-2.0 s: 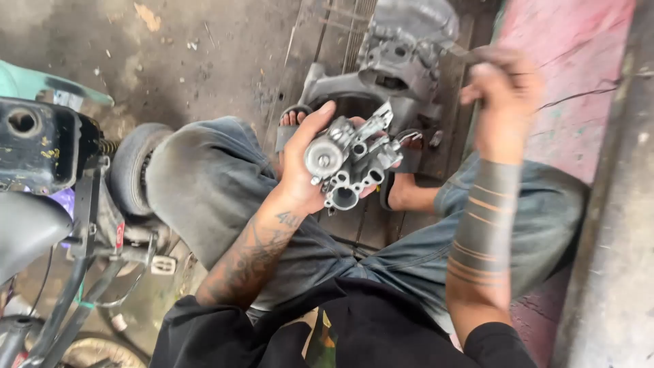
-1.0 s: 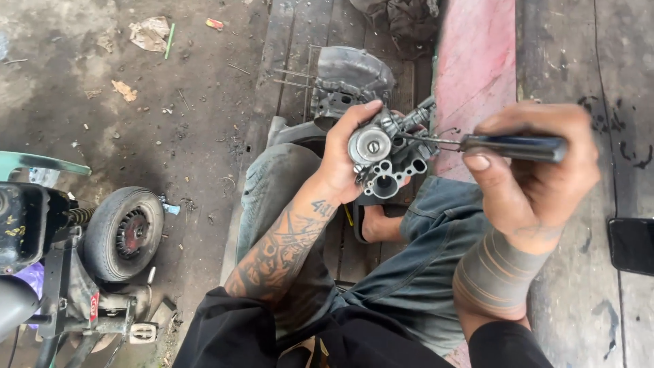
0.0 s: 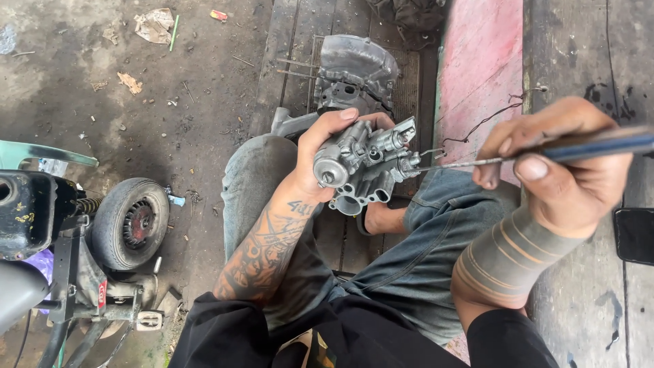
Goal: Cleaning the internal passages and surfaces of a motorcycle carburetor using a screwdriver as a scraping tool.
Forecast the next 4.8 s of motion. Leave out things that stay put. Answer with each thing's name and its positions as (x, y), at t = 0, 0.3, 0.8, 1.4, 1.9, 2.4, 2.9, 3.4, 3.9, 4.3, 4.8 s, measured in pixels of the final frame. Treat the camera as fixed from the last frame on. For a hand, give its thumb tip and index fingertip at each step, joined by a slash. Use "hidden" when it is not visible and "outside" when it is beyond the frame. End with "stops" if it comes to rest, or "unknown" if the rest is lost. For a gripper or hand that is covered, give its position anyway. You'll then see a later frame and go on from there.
dark-handled screwdriver: (542, 153) (538, 152) (526, 146) (495, 158) (464, 172) (459, 182) (452, 181) (460, 184) (459, 190) (453, 182) (462, 179)
right hand: (520, 159)/(524, 142) (515, 152)/(518, 140) (503, 144)/(505, 134) (465, 156)/(494, 139) (428, 169)/(446, 156) (429, 176)/(440, 164) (417, 180)/(429, 168) (427, 179)/(441, 170) (423, 191)/(433, 178) (418, 187)/(429, 170) (431, 184)/(437, 173)

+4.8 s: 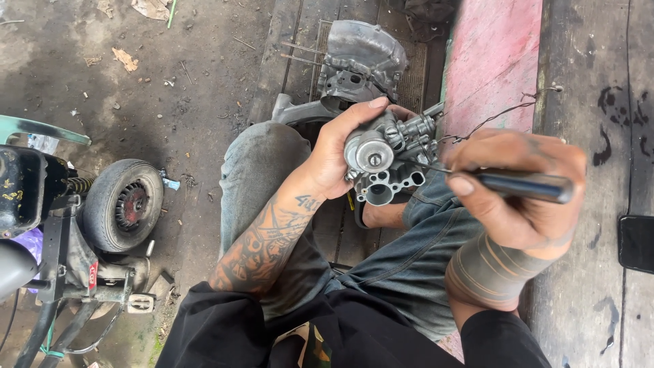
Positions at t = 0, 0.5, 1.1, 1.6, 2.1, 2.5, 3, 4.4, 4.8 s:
dark-handled screwdriver: (485, 178) (485, 170) (483, 167) (488, 161) (489, 152) (488, 149) (487, 148) (488, 152) (474, 155)
right hand: (452, 181)/(459, 170) (448, 172)/(458, 150) (445, 166)/(454, 145) (451, 169)/(468, 151) (455, 156)/(469, 140) (452, 155)/(466, 138) (454, 154)/(467, 139) (454, 158)/(468, 143) (442, 164)/(448, 146)

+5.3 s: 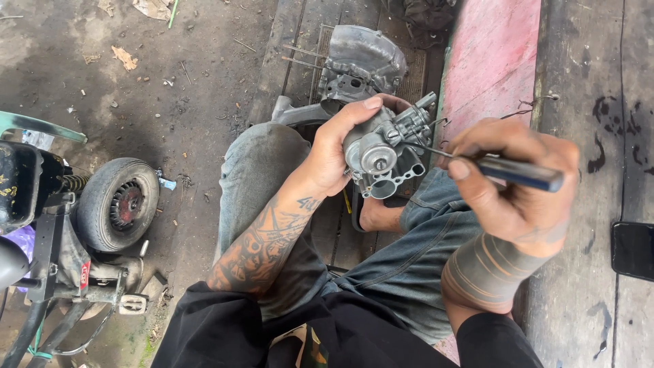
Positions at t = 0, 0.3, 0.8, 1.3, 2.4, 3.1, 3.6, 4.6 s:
silver metal carburetor: (385, 146) (384, 142) (378, 140) (374, 138) (379, 144) (392, 151) (370, 126) (347, 128)
dark-handled screwdriver: (481, 165) (474, 166) (472, 180) (465, 173) (512, 170) (482, 161) (498, 181) (470, 177)
left hand: (368, 103)/(409, 112) (365, 101)/(407, 104) (355, 102)/(403, 94) (347, 99)/(398, 90) (354, 115)/(396, 87) (379, 109)/(409, 111) (330, 120)/(356, 64) (309, 136)/(323, 61)
right hand: (452, 165)/(458, 154) (450, 168)/(456, 160) (441, 180)/(475, 189) (426, 176)/(437, 166) (476, 174)/(480, 159) (436, 164)/(446, 160) (455, 175)/(467, 165) (428, 183)/(439, 161)

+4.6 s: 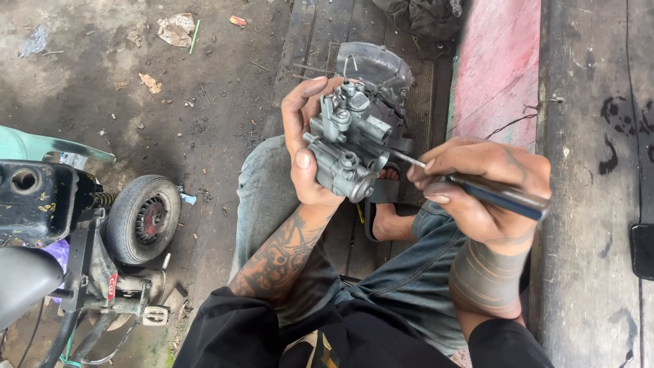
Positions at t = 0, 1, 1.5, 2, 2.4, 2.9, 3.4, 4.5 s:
silver metal carburetor: (347, 141) (352, 139) (368, 136) (372, 133) (386, 139) (381, 135) stops
dark-handled screwdriver: (466, 183) (417, 210) (442, 187) (445, 173) (472, 154) (455, 162) (451, 160) (450, 166)
left hand: (311, 150)/(323, 80) (305, 132)/(340, 77) (328, 122)/(366, 79) (334, 116)/(373, 82) (355, 117)/(389, 86) (346, 111)/(384, 83) (344, 110)/(385, 85) (349, 109)/(385, 88)
right hand: (426, 190)/(435, 168) (375, 194)/(385, 180) (404, 184)/(412, 170) (412, 177)/(414, 163) (430, 155)/(439, 146) (420, 162)/(425, 155) (416, 163)/(422, 155) (417, 171)/(417, 161)

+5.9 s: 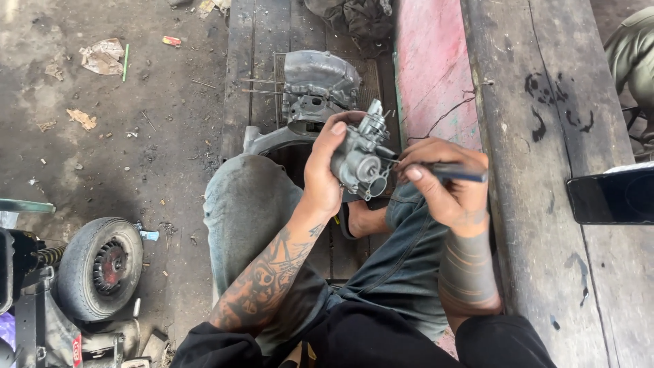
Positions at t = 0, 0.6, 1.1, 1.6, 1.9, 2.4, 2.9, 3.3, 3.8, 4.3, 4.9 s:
silver metal carburetor: (363, 153) (347, 156) (346, 156) (347, 156) (349, 158) (352, 156) (355, 157) (357, 164) (364, 172) (366, 179) (364, 183)
dark-handled screwdriver: (434, 169) (411, 154) (410, 160) (408, 154) (405, 162) (408, 153) (418, 155) (460, 153) (472, 169) (461, 180) (462, 191)
left hand: (342, 126)/(363, 114) (320, 129)/(342, 125) (320, 132)/(341, 125) (322, 131)/(344, 124) (332, 132)/(351, 124) (333, 132)/(353, 126) (331, 134)/(355, 125) (337, 144)/(358, 126) (349, 151)/(361, 126) (353, 160)/(364, 133) (345, 170)/(358, 132)
right hand: (404, 164)/(402, 168) (386, 150)/(389, 157) (384, 156)/(387, 159) (384, 148)/(384, 157) (377, 153)/(380, 164) (386, 138)/(387, 148) (397, 152)/(401, 154) (460, 146)/(454, 145) (452, 154)/(452, 155) (443, 169)/(445, 172) (448, 179)/(450, 178)

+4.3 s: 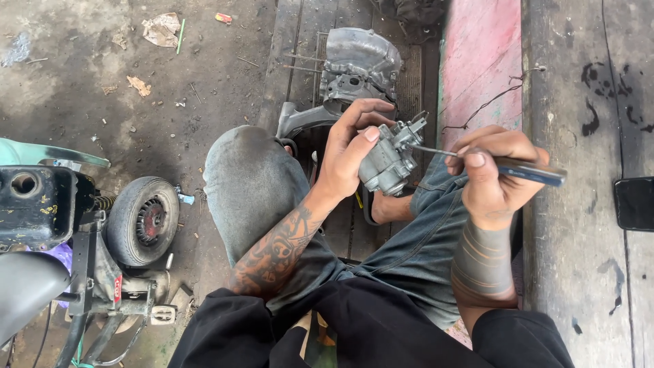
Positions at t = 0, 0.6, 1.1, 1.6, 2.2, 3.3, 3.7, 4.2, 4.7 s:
silver metal carburetor: (388, 156) (385, 159) (381, 163) (376, 164) (374, 158) (357, 151) (363, 146) (371, 146) (366, 149)
dark-handled screwdriver: (488, 164) (489, 176) (488, 203) (477, 197) (464, 201) (432, 194) (433, 197) (462, 156) (446, 153)
left hand: (375, 135)/(391, 109) (366, 143)/(384, 108) (361, 151)/(380, 110) (348, 139)/(385, 110) (343, 129)/(386, 110) (327, 143)/(353, 107) (345, 130)/(370, 107) (371, 171)/(361, 108) (368, 198)/(352, 119)
right hand: (470, 150)/(472, 154) (474, 162)/(477, 161) (468, 199)/(466, 191) (459, 194)/(463, 183) (437, 198)/(444, 185) (406, 194)/(398, 190) (402, 202)/(400, 192) (461, 161)/(438, 174) (462, 149)/(426, 165)

